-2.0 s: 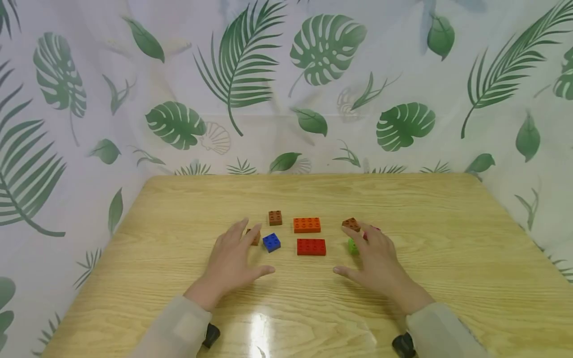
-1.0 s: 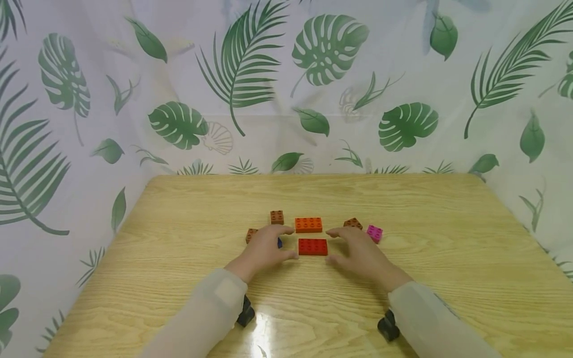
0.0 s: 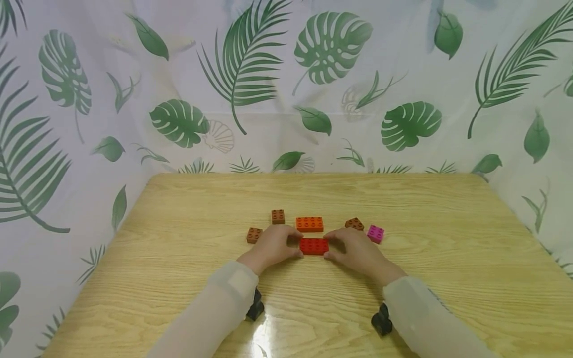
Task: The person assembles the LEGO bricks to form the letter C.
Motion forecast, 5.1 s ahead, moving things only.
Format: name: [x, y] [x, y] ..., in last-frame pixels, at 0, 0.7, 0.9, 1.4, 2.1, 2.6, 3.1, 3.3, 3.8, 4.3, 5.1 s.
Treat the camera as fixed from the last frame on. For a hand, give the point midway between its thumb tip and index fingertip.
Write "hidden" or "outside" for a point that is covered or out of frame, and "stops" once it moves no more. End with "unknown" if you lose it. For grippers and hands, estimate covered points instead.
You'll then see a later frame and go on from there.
red long LEGO brick: [314, 246] [308, 261] [308, 270] [309, 289] stops
lime green square LEGO brick: [359, 244] [359, 244] [359, 244] [359, 244] [359, 244] [359, 244] [359, 244] [360, 245] [358, 248] [336, 269] [329, 288]
left hand: [311, 239] [306, 255] [304, 262] [306, 279] stops
right hand: [329, 240] [325, 255] [325, 263] [327, 280] [328, 284] [350, 255] [363, 239] [363, 238] [360, 242] [340, 263] [333, 280]

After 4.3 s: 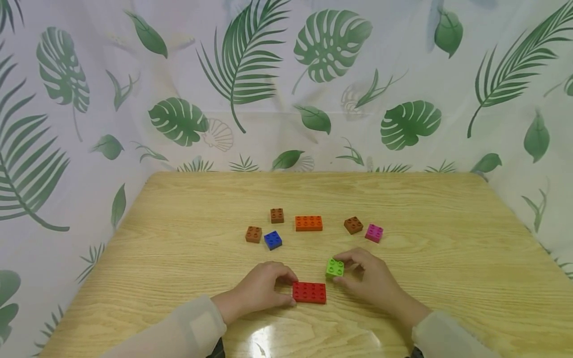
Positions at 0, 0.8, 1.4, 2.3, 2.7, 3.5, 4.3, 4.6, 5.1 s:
lime green square LEGO brick: [335, 268] [328, 287] stops
brown square LEGO brick: [254, 234] [254, 234] [254, 234] [254, 234] [254, 234] [252, 236] [278, 276] [285, 281] [290, 284]
right hand: [339, 262] [332, 279] stops

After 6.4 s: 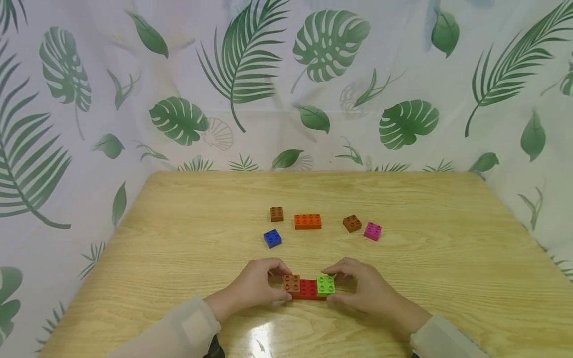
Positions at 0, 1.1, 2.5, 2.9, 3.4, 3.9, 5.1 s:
pink square LEGO brick: [372, 231] [372, 231] [341, 253] [316, 261] [295, 276] [291, 281] [292, 280]
right hand: [331, 276] [377, 225] [347, 247] [323, 256] [303, 269] [300, 274] [301, 274]

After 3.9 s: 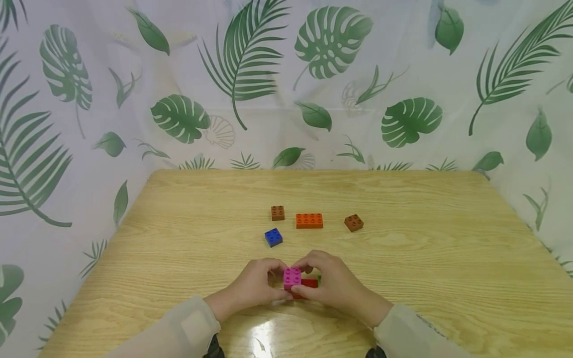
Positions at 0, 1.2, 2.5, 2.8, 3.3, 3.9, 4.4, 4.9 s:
blue square LEGO brick: [274, 237] [274, 237] [273, 235] [271, 237] [276, 249] [290, 272] stops
left hand: [302, 278] [296, 272] [283, 232] [281, 233] [287, 245] [300, 266] stops

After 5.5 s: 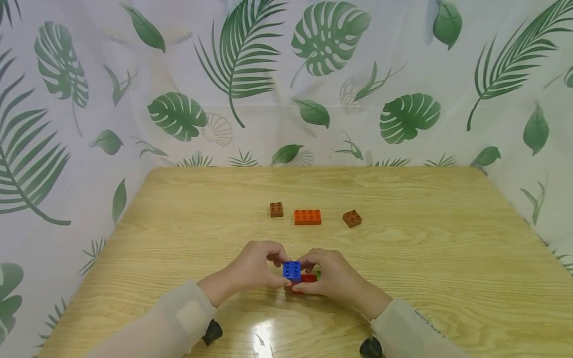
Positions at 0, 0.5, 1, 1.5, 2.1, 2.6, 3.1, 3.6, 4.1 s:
brown square LEGO brick: [276, 209] [276, 209] [276, 209] [276, 209] [276, 209] [276, 210] [276, 212] [277, 228] [286, 248]
left hand: [300, 267] [300, 267] [300, 267] [292, 253] [282, 210] [285, 206] [284, 210] [286, 223] [295, 242]

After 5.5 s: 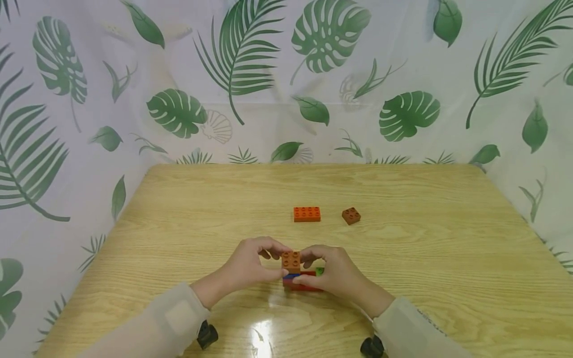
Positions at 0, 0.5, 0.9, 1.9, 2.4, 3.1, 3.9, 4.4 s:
orange long LEGO brick: [307, 214] [307, 214] [307, 214] [307, 214] [306, 214] [311, 218] [313, 246] [311, 257]
right hand: [303, 263] [303, 263] [303, 263] [318, 210] [312, 211] [317, 215] [319, 241] [315, 251]

